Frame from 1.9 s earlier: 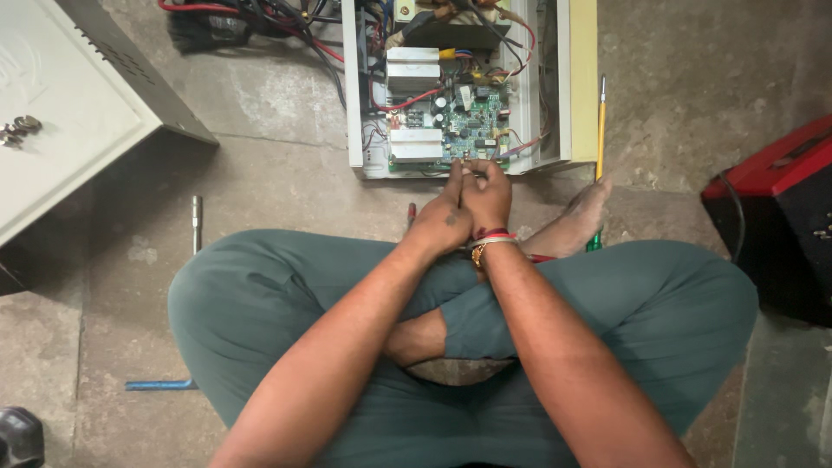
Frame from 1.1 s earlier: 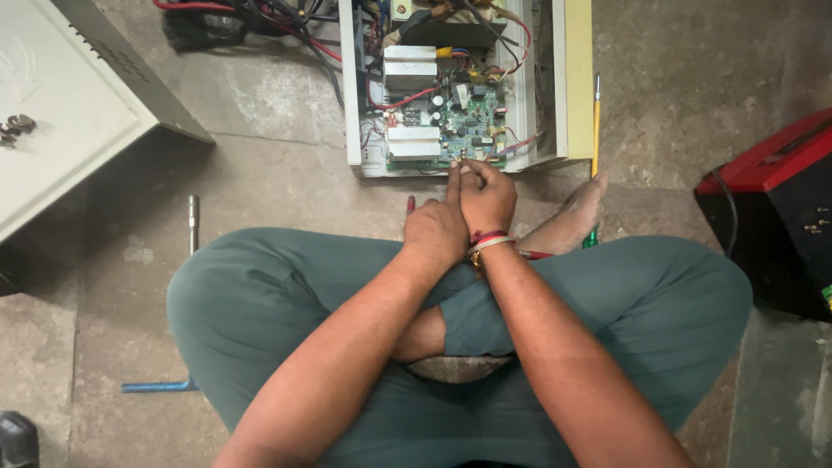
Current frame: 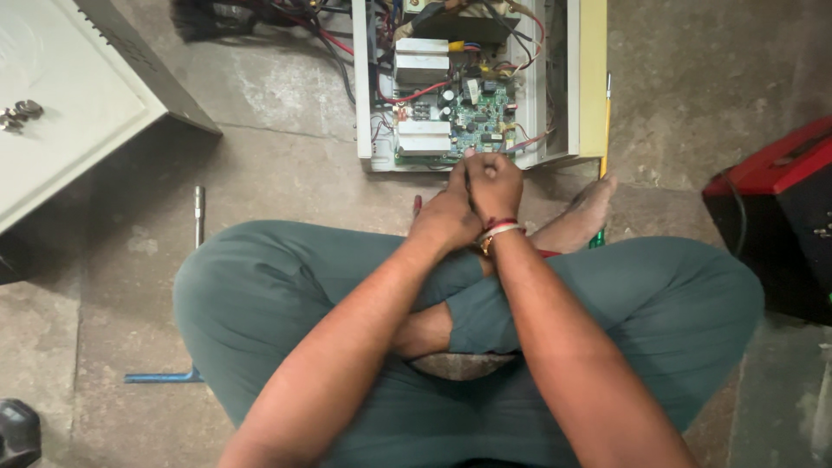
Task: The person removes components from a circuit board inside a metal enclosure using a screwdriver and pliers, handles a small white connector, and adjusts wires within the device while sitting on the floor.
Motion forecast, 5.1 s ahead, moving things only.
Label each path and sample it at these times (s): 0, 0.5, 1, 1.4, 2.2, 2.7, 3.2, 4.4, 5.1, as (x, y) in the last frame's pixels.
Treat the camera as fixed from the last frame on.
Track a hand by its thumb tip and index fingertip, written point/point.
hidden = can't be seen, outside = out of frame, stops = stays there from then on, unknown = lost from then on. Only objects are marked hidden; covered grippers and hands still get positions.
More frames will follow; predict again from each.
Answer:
left hand: (480, 218)/(454, 155) (480, 215)/(453, 152) (489, 209)/(456, 152) (488, 215)/(467, 160) (472, 224)/(471, 158) (475, 224)/(471, 155) (479, 230)/(466, 162) (494, 229)/(462, 162) (486, 234)/(474, 186)
right hand: (470, 150)/(474, 161) (473, 155)/(472, 164) (473, 148)/(481, 167) (483, 148)/(498, 159) (492, 157)/(490, 163) (489, 159)/(485, 161) (479, 163)/(491, 168) (474, 151)/(483, 153) (466, 152)/(475, 152)

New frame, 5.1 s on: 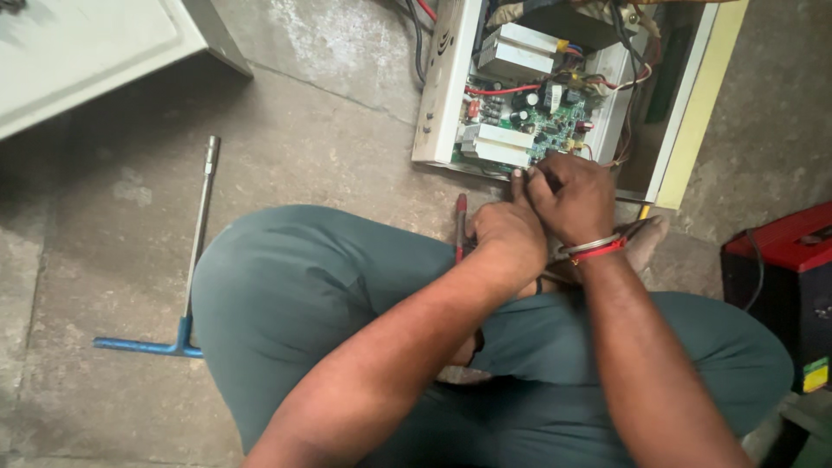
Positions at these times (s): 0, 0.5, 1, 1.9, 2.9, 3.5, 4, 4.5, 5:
small white plastic connector: hidden hidden hidden (513, 186) (539, 188) (526, 193) (527, 185) (531, 190) (513, 194)
left hand: (522, 257)/(516, 201) (525, 249)/(515, 192) (523, 224)/(508, 194) (513, 219)/(499, 200) (530, 192)/(528, 180) (518, 195)/(521, 188) (524, 197)/(529, 179) (525, 198)/(532, 181) (498, 183)/(495, 199)
right hand: (533, 171)/(541, 173) (537, 171)/(545, 171) (555, 200)/(554, 197) (518, 210)/(526, 171) (549, 195)/(552, 184) (535, 197)/(536, 187) (540, 191)/(535, 176) (537, 189)/(525, 183) (527, 204)/(534, 191)

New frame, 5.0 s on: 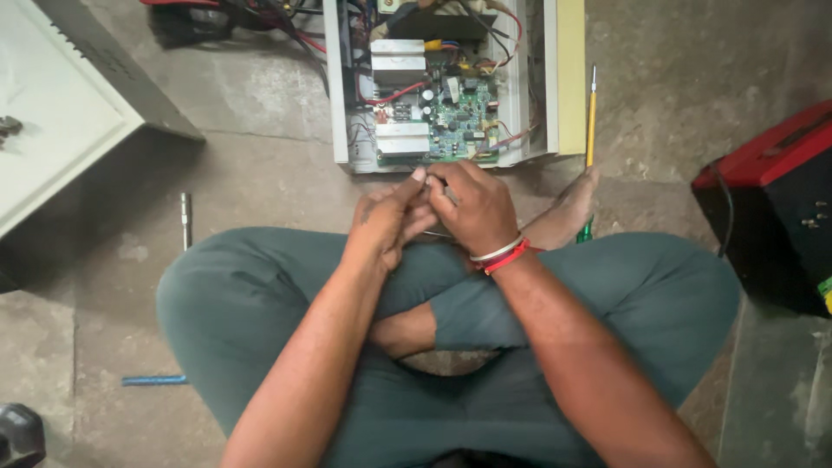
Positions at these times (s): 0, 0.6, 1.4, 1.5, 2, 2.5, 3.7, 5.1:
small white plastic connector: (428, 178) (429, 174) (431, 168) (433, 170) (431, 165) (429, 169) (423, 184) (443, 158)
left hand: (418, 173)/(428, 188) (417, 173)/(426, 191) (430, 176)/(419, 160) (432, 176)/(421, 163) (422, 171)/(425, 158) (418, 170)/(423, 171) (414, 177)/(422, 187) (435, 172)/(435, 161)
right hand: (431, 181)/(432, 169) (439, 183)/(440, 166) (439, 164)/(431, 163) (441, 166)/(434, 167) (439, 171)/(436, 162) (432, 176)/(433, 161) (433, 194)/(434, 185) (453, 153)/(448, 168)

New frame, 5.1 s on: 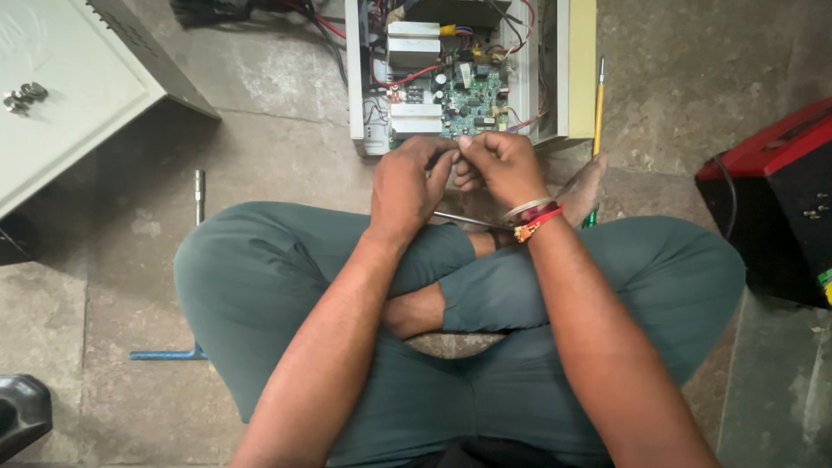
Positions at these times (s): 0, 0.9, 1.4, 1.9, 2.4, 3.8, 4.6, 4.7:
small white plastic connector: (458, 143) (456, 157) (455, 168) (470, 164) (474, 152) (506, 108) (477, 137) (465, 141)
left hand: (451, 155)/(451, 145) (435, 138)/(441, 139) (415, 169)/(410, 172) (453, 166)/(470, 145) (457, 155)/(462, 144) (439, 164)/(445, 159) (455, 141)/(453, 133) (453, 139)/(453, 139)
right hand: (465, 140)/(460, 155) (467, 153)/(460, 166) (464, 158)/(458, 170) (477, 154)/(465, 171) (484, 147)/(471, 163) (514, 111)/(496, 108) (482, 139)/(474, 126) (473, 142)/(468, 129)

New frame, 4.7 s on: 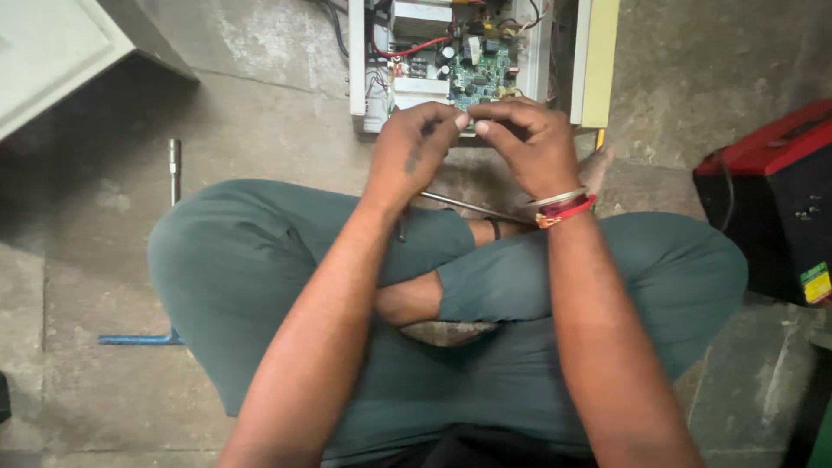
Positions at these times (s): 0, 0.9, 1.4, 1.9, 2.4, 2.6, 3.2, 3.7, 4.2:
small white plastic connector: (474, 124) (486, 115) (487, 114) (476, 120) (484, 115) (484, 117) (493, 109) stops
small white plastic peg: hidden (464, 125) (464, 122) (465, 116) (463, 117) (466, 123) (465, 122) (469, 124) (486, 153)
left hand: (463, 120)/(461, 120) (457, 118)/(473, 119) (455, 126)/(466, 115) (454, 116)/(461, 105) (452, 122)/(458, 109) (456, 131)/(460, 117) (453, 129)/(458, 119) (453, 130)/(461, 122) (473, 151)/(480, 144)
right hand: (483, 125)/(479, 111) (497, 113)/(491, 109) (495, 115)/(493, 103) (480, 126)/(477, 109) (488, 117)/(486, 108) (490, 120)/(488, 112) (505, 109)/(496, 106) (501, 111)/(495, 108) (499, 118)/(496, 105)

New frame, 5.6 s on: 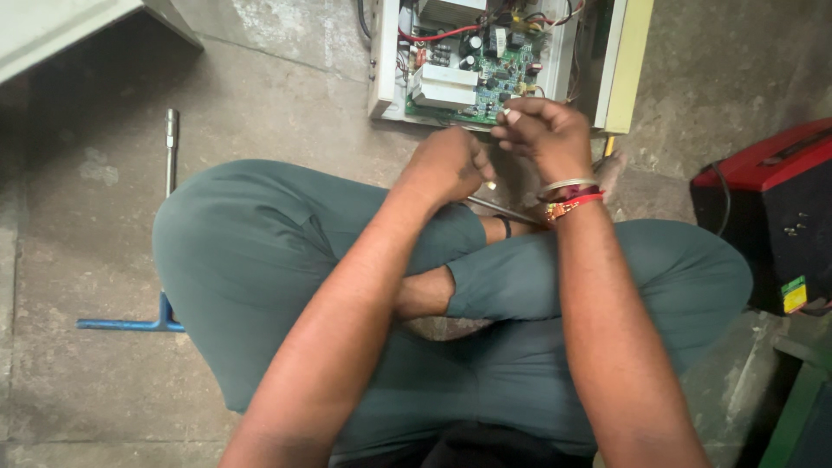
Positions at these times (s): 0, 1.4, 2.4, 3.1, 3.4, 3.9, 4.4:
small white plastic peg: (491, 186) (486, 196) hidden (505, 166) (506, 147) (504, 149) hidden
left hand: (478, 174)/(481, 171) (478, 175)/(473, 167) (478, 177)/(474, 167) (494, 170)/(495, 158) (496, 160)/(499, 139) (496, 160)/(495, 142) (491, 156)/(493, 146)
right hand: (515, 114)/(510, 104) (530, 109)/(520, 99) (503, 110)/(501, 104) (544, 120)/(541, 114) (581, 128)/(578, 120) (545, 128)/(544, 119) (531, 144)/(527, 130)

